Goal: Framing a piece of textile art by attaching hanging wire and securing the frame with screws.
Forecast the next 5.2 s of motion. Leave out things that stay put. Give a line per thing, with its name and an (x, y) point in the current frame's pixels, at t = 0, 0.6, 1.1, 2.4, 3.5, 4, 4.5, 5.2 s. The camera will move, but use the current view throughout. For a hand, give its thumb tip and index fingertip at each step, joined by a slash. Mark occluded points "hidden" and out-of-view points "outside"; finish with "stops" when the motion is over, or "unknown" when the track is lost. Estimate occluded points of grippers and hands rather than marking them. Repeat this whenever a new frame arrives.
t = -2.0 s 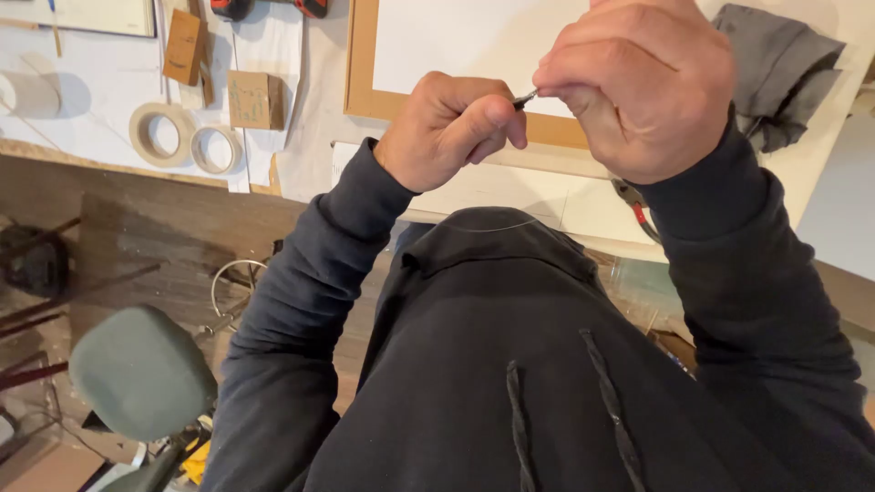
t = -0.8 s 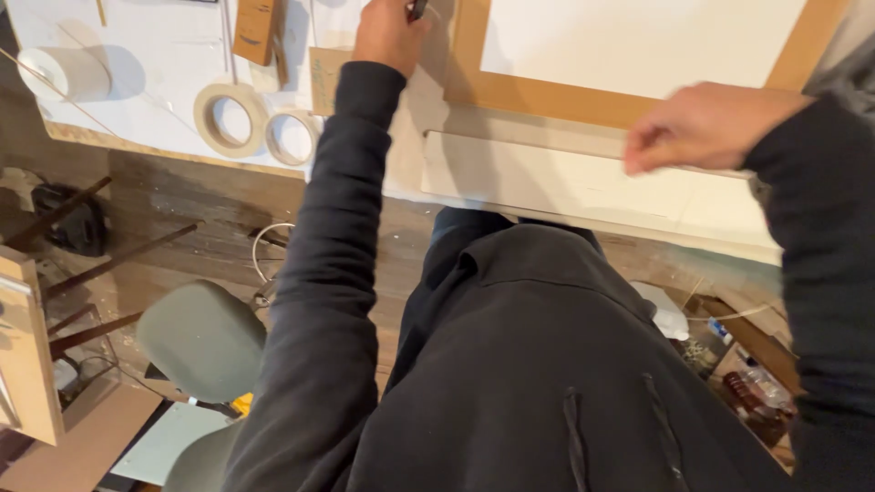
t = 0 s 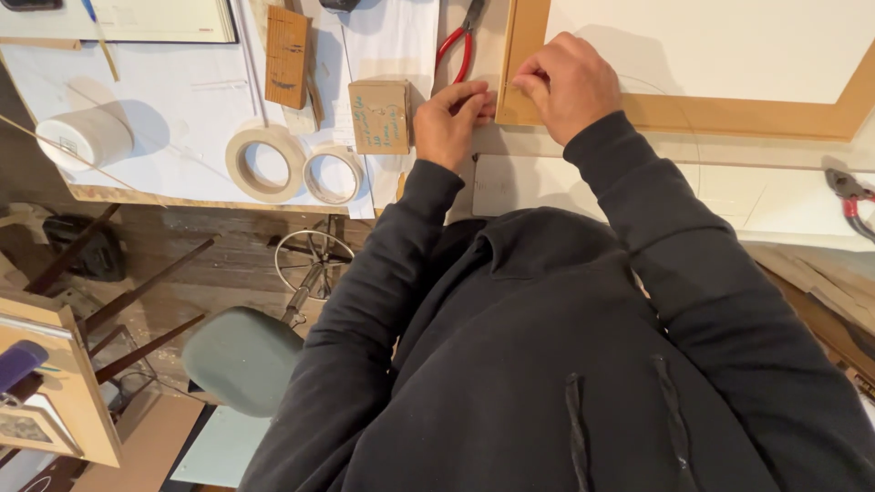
thin metal hanging wire: (670, 104) (675, 107) (542, 90) (702, 93) (715, 82) hidden hidden (210, 47)
left hand: (477, 95)/(483, 85) (494, 75)/(494, 68) (504, 85)/(495, 75) (517, 90)/(509, 84) (513, 90)/(504, 85) (538, 52)/(584, 56) (370, 34)/(410, 43) (243, 82)/(275, 51)
right hand: (518, 80)/(530, 78) (515, 80)/(527, 77) (558, 83)/(566, 84) outside outside (777, 13)/(777, 25) unknown

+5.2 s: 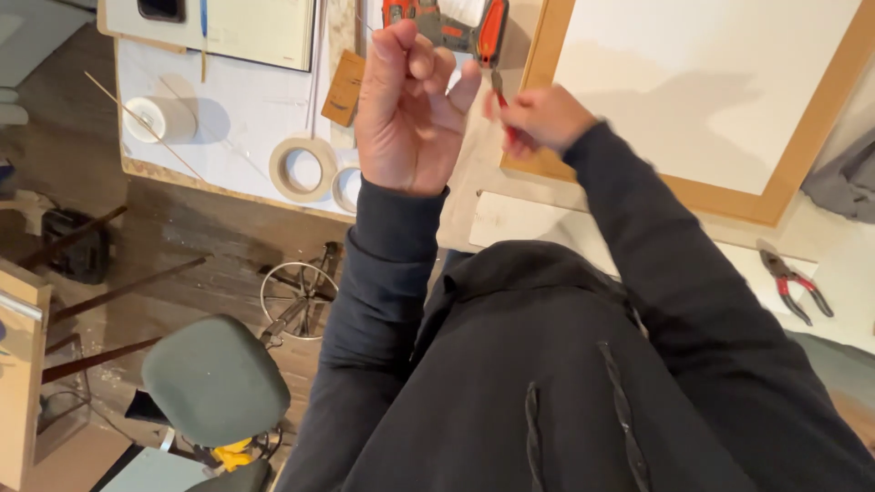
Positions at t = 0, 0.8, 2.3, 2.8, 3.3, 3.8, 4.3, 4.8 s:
small red-handled round-nose pliers: (503, 108) (762, 295) (760, 291) (758, 283) (746, 297) (778, 294) (777, 270) (757, 240)
thin metal hanging wire: (370, 29) (795, 289) (763, 286) (772, 273) (771, 281) (761, 254) (743, 242) (765, 221)
left hand: (379, 56)/(409, 40) (768, 259)/(798, 255) (772, 288)/(799, 276) (779, 300)/(796, 281) (758, 301)/(803, 298) (744, 315)/(734, 294) (699, 222)/(704, 230) (732, 256)/(737, 254)
right hand: (507, 123)/(514, 141) (741, 292)/(727, 265) (742, 294)/(750, 294) (747, 290)/(753, 288) (738, 315)/(731, 329) (762, 307)/(745, 325) (775, 285)/(738, 314) (761, 253)/(726, 289)

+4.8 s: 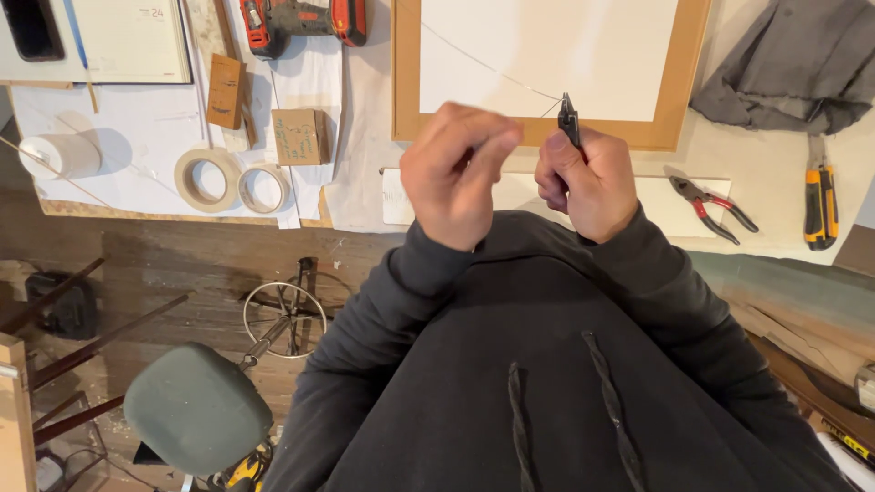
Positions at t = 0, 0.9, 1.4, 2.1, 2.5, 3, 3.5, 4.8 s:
small red-handled round-nose pliers: (569, 126) (597, 162) (585, 166) (576, 177) (570, 146) (571, 155) (565, 156) (573, 163)
thin metal hanging wire: (540, 96) (568, 227) (577, 154) (579, 127) (559, 131) (563, 134) (568, 94) (562, 138)
left hand: (509, 133)/(508, 128) (554, 159)/(589, 136) (572, 173)/(574, 143) (532, 213)/(581, 138) (536, 139)/(553, 109) (525, 148)/(555, 119) (558, 122)/(554, 93) (564, 144)/(554, 126)
right hand: (560, 131)/(557, 181) (582, 173)/(578, 196) (583, 183)/(558, 208) (580, 184)/(557, 227) (583, 147)/(561, 180) (593, 150)/(559, 198) (599, 149)/(548, 205) (596, 156)/(571, 218)

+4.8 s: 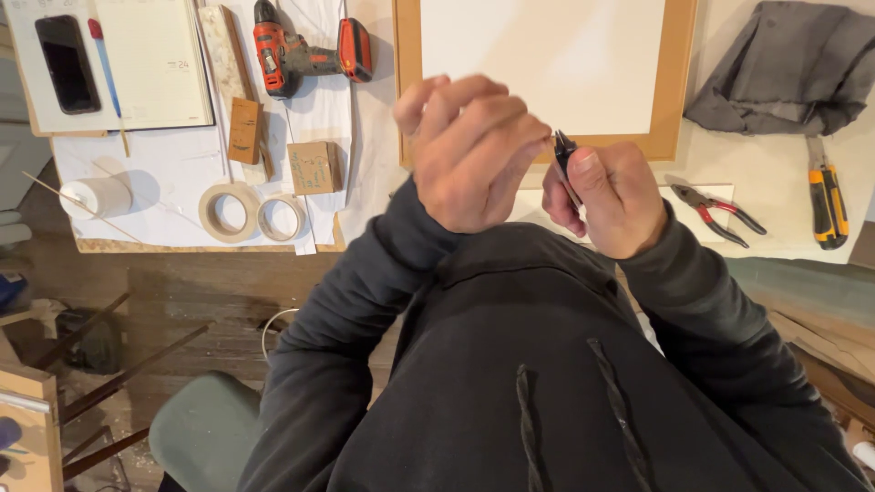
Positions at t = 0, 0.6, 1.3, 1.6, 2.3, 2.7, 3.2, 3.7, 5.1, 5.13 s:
thin metal hanging wire: (551, 135) (553, 98) (552, 144) (554, 150) (550, 115) (548, 136) (543, 153) (543, 131) (539, 147) (538, 147)
left hand: (552, 139)/(541, 123) (534, 120)/(551, 98) (525, 146)/(542, 129) (548, 146)/(544, 131) (531, 141)/(550, 112) (534, 139)/(539, 114) (516, 154)/(534, 131) (549, 141)/(538, 134) (548, 159)/(534, 147) (546, 156)/(534, 148)
right hand: (584, 148)/(569, 213) (602, 143)/(563, 209) (596, 152)/(580, 216) (586, 155)/(571, 211) (603, 147)/(566, 226) (589, 150)/(565, 215) (585, 164)/(575, 221) (584, 160)/(564, 218) (585, 173)/(564, 222) (585, 173)/(563, 221)

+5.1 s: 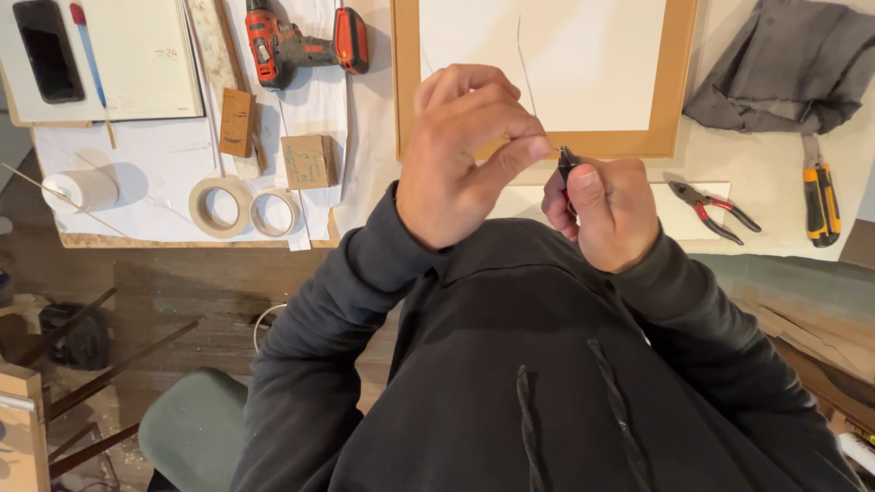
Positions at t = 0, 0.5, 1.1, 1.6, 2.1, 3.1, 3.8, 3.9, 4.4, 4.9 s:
small red-handled round-nose pliers: (567, 168) (578, 169) (595, 180) (561, 181) (586, 184) (581, 184) (579, 177) (579, 179) (571, 190) (659, 153)
thin metal hanging wire: (541, 138) (559, 109) (559, 157) (554, 161) (551, 171) (560, 172) (543, 175) (543, 177) (568, 184) (577, 213)
left hand: (550, 147)/(537, 139) (545, 131)/(558, 104) (550, 171)/(577, 114) (539, 179)/(571, 138) (541, 182)/(572, 132) (552, 189)/(590, 137) (556, 189)/(587, 156) (558, 194)/(586, 157) (552, 206)/(585, 164) (562, 213)/(580, 199)
right hand: (589, 165)/(563, 214) (611, 153)/(566, 227) (578, 183)/(577, 198) (549, 193)/(535, 190) (572, 207)/(582, 211) (558, 200)/(547, 205) (558, 202)/(570, 176) (560, 206)/(576, 180) (567, 207)/(584, 183) (606, 175)/(590, 176)

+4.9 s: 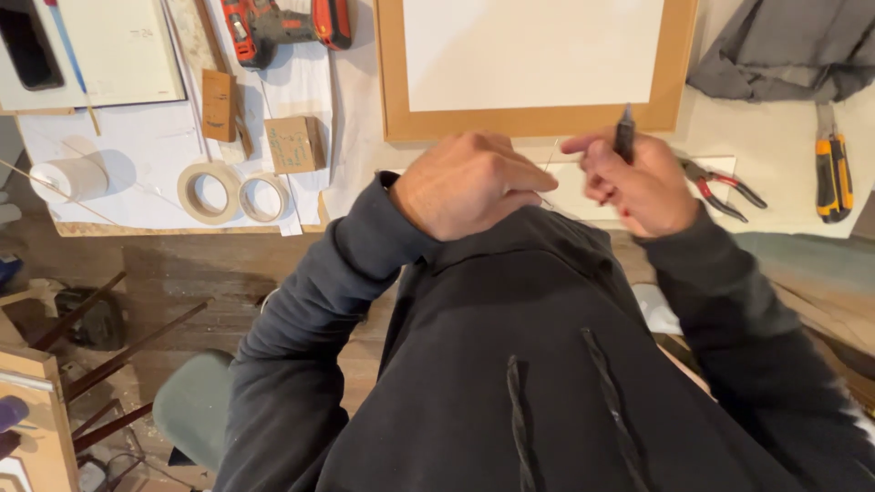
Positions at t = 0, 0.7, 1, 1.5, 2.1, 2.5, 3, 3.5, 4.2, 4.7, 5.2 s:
small red-handled round-nose pliers: (623, 141) (855, 96) (855, 71) (821, 18) stops
red and black combination pliers: (712, 184) (712, 184) (712, 184) (705, 185) (785, 190) (637, 159) (606, 170) (607, 176) (604, 178) (605, 179) (622, 157)
thin metal hanging wire: (547, 202) (538, 149) (533, 120) (524, 63) (583, 107) (626, 181) (591, 198) (593, 196) stops
left hand: (532, 203)/(550, 188) (570, 218)/(593, 195) (567, 167)/(570, 159) (512, 84)/(519, 86) (571, 115)/(560, 113) (599, 174)/(614, 164) (582, 218)/(582, 208) (581, 209)/(580, 202) (580, 209)/(584, 199) (580, 207)/(580, 195) (574, 202)/(581, 197)
right hand: (582, 159)/(568, 161) outside/(840, 26) (850, 28)/(837, 46) (703, 209)/(732, 179) (775, 200)/(749, 197) (621, 170)/(607, 164) (595, 207)/(570, 146) (588, 210)/(568, 164) (580, 206)/(566, 173) (577, 207)/(567, 174) (600, 162)/(628, 101)

